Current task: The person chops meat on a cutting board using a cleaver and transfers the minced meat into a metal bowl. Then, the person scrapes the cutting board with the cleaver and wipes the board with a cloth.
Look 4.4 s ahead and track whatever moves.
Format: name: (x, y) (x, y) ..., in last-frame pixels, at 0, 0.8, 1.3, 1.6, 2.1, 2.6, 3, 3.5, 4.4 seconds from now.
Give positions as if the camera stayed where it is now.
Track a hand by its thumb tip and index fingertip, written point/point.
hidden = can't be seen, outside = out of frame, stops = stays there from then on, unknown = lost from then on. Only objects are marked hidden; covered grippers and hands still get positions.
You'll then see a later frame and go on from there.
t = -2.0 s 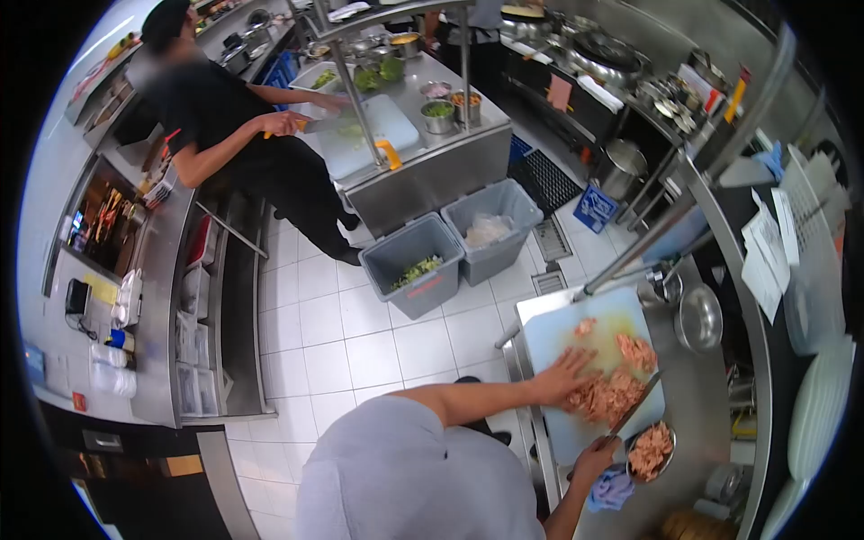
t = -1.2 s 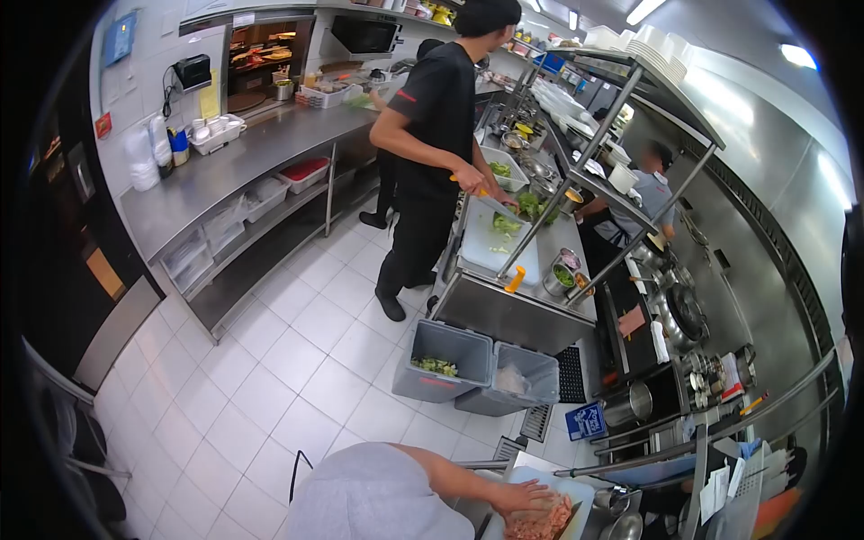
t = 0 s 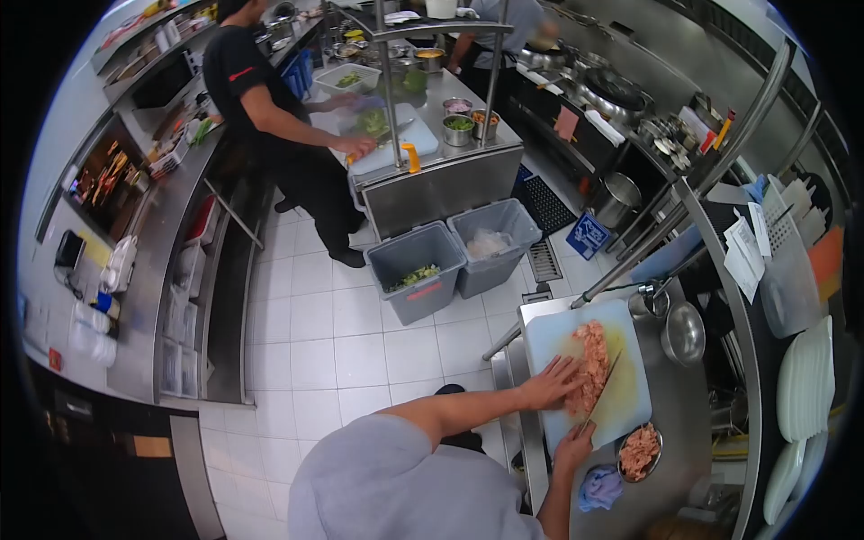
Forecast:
cleaver with wooden handle: (603, 385) (578, 409) (606, 388) (632, 432) (644, 477) (653, 478) (648, 478) (650, 477) (654, 467)
pile of chopped raw meat: (589, 369) (594, 370) (622, 360) (663, 398) (675, 448) (660, 461) (652, 456) stops
left hand: (559, 406)/(587, 376) (590, 380)/(614, 336) (615, 394)/(628, 349) (652, 431)/(671, 384) (660, 467)/(683, 437) (671, 464)/(684, 444) (655, 466)/(663, 459) (671, 437)/(671, 431) (619, 466)/(667, 447)
right hand: (579, 428)/(588, 421) (553, 419)/(551, 427) (587, 399)/(585, 405) (617, 434)/(621, 437) (634, 480)/(638, 482) (633, 486)/(638, 489) (624, 485)/(634, 487) (624, 486)/(638, 487) (630, 473)/(642, 477)

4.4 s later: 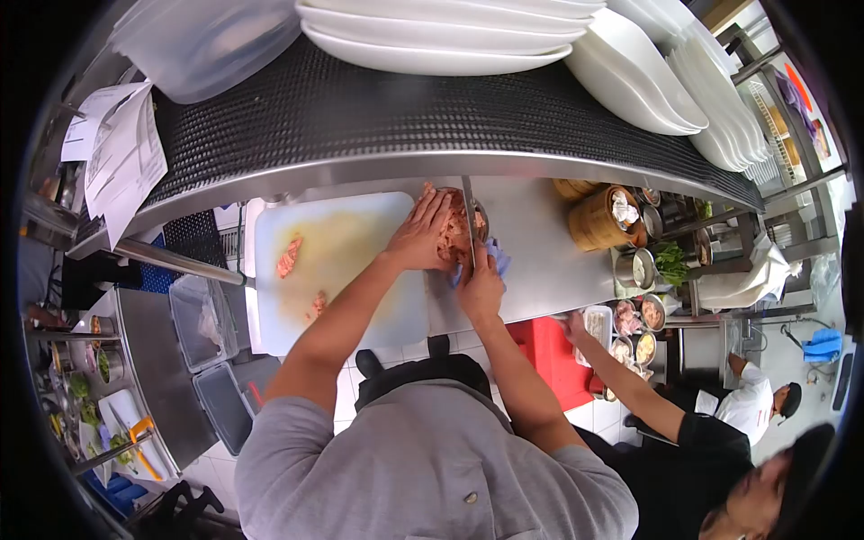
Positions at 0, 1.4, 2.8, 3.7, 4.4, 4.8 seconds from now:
cleaver with wooden handle: (470, 223) (557, 230) (344, 316) (480, 245) (402, 260) (403, 271)
left hand: (452, 268)/(450, 199) (493, 230)/(488, 199) (303, 306)/(271, 283) (463, 214)/(455, 190) (356, 202)/(350, 172) (395, 189)/(398, 176)
right hand: (466, 261)/(478, 241) (540, 277)/(541, 266) (387, 347)/(390, 338) (476, 297)/(482, 285) (411, 319)/(410, 297) (473, 278)/(478, 269)

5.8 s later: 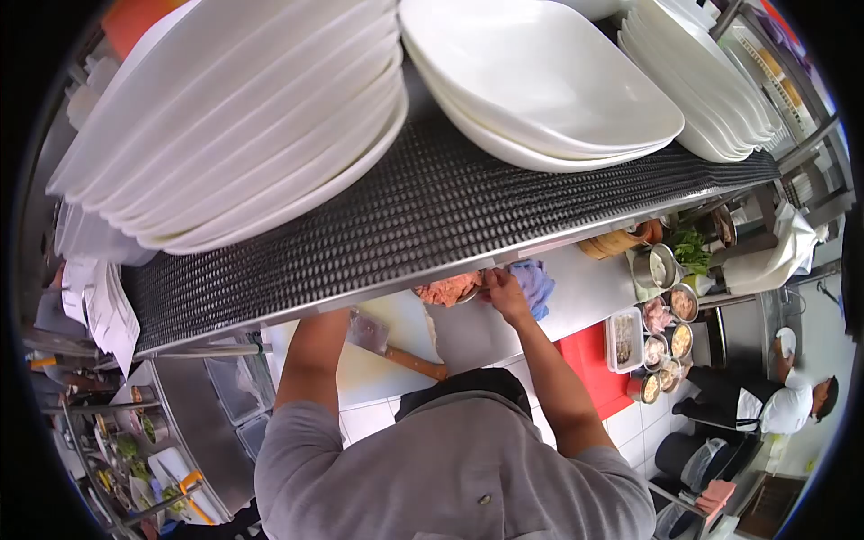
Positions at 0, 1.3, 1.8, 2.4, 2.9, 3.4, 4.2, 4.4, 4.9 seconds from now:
metal bowl of minced meat: (448, 286) (480, 281) (480, 281) (482, 281) (477, 283) (480, 281) (483, 285) (477, 279) (495, 301)
pile of chopped raw meat: (445, 288) (445, 288) (445, 288) (482, 281) (476, 283) (480, 279) (481, 282) (473, 277) (490, 297)
left hand: (395, 236)/(393, 226) (437, 243)/(449, 224) (463, 267)/(475, 244) (479, 254)/(470, 228) (439, 231)/(437, 219) (460, 280)/(462, 260) (493, 309)/(475, 244) (484, 317)/(452, 256) (472, 345)/(449, 299)
right hand: (489, 272)/(491, 273) (537, 284)/(533, 278) (531, 291)/(523, 285) (526, 278)/(523, 267) (522, 295)/(516, 297) (518, 289)/(515, 292) (499, 262)/(492, 244) (519, 276)/(513, 278) (512, 320)/(516, 326)

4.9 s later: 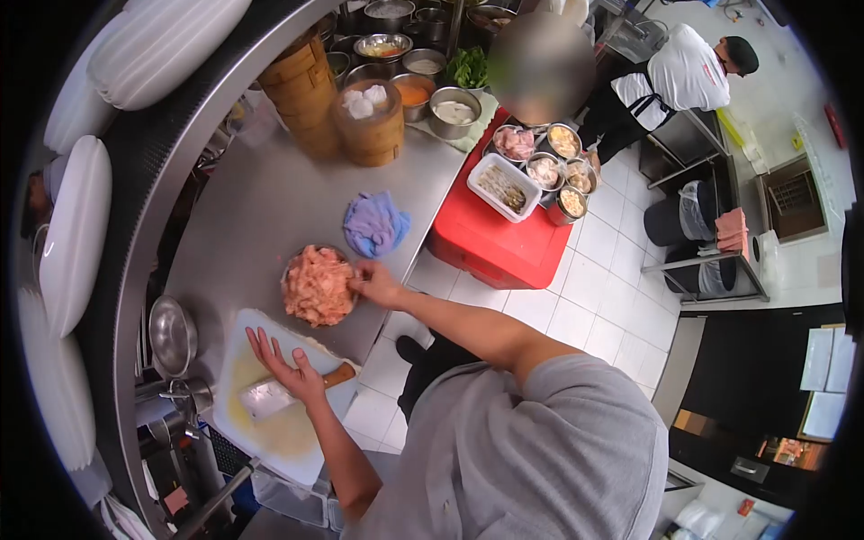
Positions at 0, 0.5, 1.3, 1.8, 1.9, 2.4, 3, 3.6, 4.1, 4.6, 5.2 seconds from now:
cleaver with wooden handle: (278, 393) (278, 393) (278, 393) (278, 393) (278, 393) (278, 393) (278, 395) (231, 339) (271, 376) (275, 410) (253, 389)
metal bowl of minced meat: (320, 286) (525, 255) (547, 233) hidden hidden hidden hidden hidden hidden hidden hidden
blue-purple cloth: (375, 224) (375, 224) (375, 224) (299, 221) (275, 222) (419, 420) (398, 422) (345, 312) stops
pile of chopped raw meat: (319, 285) (523, 257) (546, 232) hidden hidden hidden hidden hidden hidden hidden hidden
left hand: (297, 351)/(259, 333) (434, 319)/(411, 305) (442, 401)/(424, 402) (487, 481)/(487, 484) (498, 480)/(499, 483) (469, 450)/(468, 458) (403, 438)/(388, 450) (355, 348)/(332, 364) (466, 471)/(464, 473) (513, 446)/(514, 448) (526, 447)/(529, 447)
right hand: (353, 284)/(362, 283) (547, 263)/(542, 259) (494, 267)/(490, 262) (304, 234)/(291, 217) (281, 235)/(269, 221) (410, 413)/(391, 417) (318, 403)/(305, 395) (254, 341)/(254, 335) (282, 380)/(273, 361) (280, 409)/(267, 391) (261, 398)/(252, 379)

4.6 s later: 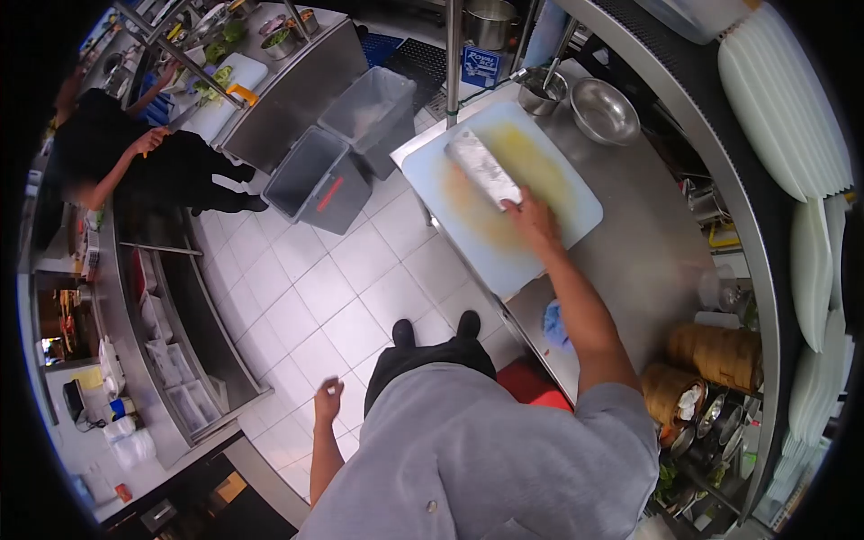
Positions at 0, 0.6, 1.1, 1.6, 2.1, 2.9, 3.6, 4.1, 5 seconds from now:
cleaver with wooden handle: (487, 173) (519, 162) (476, 173) (541, 182) (571, 211) (506, 227) (337, 165) (303, 183) (486, 200)
left hand: (341, 384)/(335, 379) (330, 390)/(326, 389) (326, 378)/(322, 378) (329, 392)/(328, 392) (307, 370)/(305, 367) (289, 370)/(289, 370) (266, 360)/(268, 362) (253, 359)/(255, 363) (275, 233)/(277, 224)
right hand: (508, 201)/(527, 195) (526, 187)/(543, 185) (510, 198)/(527, 186) (540, 213)/(559, 212) (553, 240)/(569, 242) (482, 255)/(504, 268) (326, 185)/(337, 189) (323, 193)/(314, 187) (448, 246)/(465, 223)

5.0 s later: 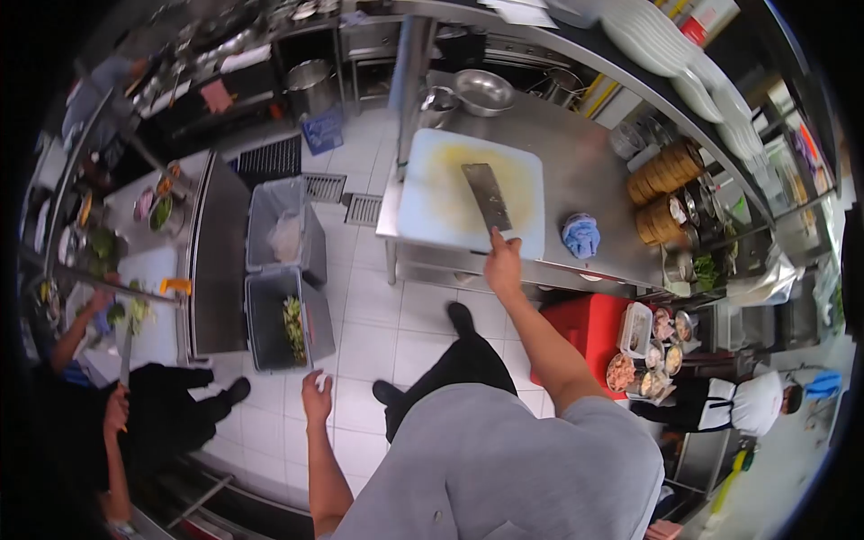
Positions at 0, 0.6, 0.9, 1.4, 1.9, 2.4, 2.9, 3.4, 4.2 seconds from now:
cleaver with wooden handle: (489, 204) (501, 177) (501, 177) (482, 195) (493, 198) (496, 214) (425, 243) (444, 196) (443, 200)
blue-purple cloth: (581, 236) (592, 226) (565, 206) (477, 167) (531, 167) (483, 153) (493, 248) (501, 216) (582, 229)
left hand: (329, 380)/(322, 372) (597, 224)/(592, 203) (574, 207)/(567, 192) (495, 243)/(478, 249) (489, 246)/(481, 239) (506, 277)/(494, 285) (454, 313)/(447, 331) (466, 254)/(450, 263) (401, 384)/(395, 390)
right hand: (491, 254)/(490, 229) (601, 218)/(594, 218) (578, 205)/(568, 202) (485, 155)/(487, 144) (542, 156)/(542, 156) (491, 143)/(494, 134) (494, 254)/(491, 238) (514, 234)/(508, 220) (590, 233)/(591, 218)

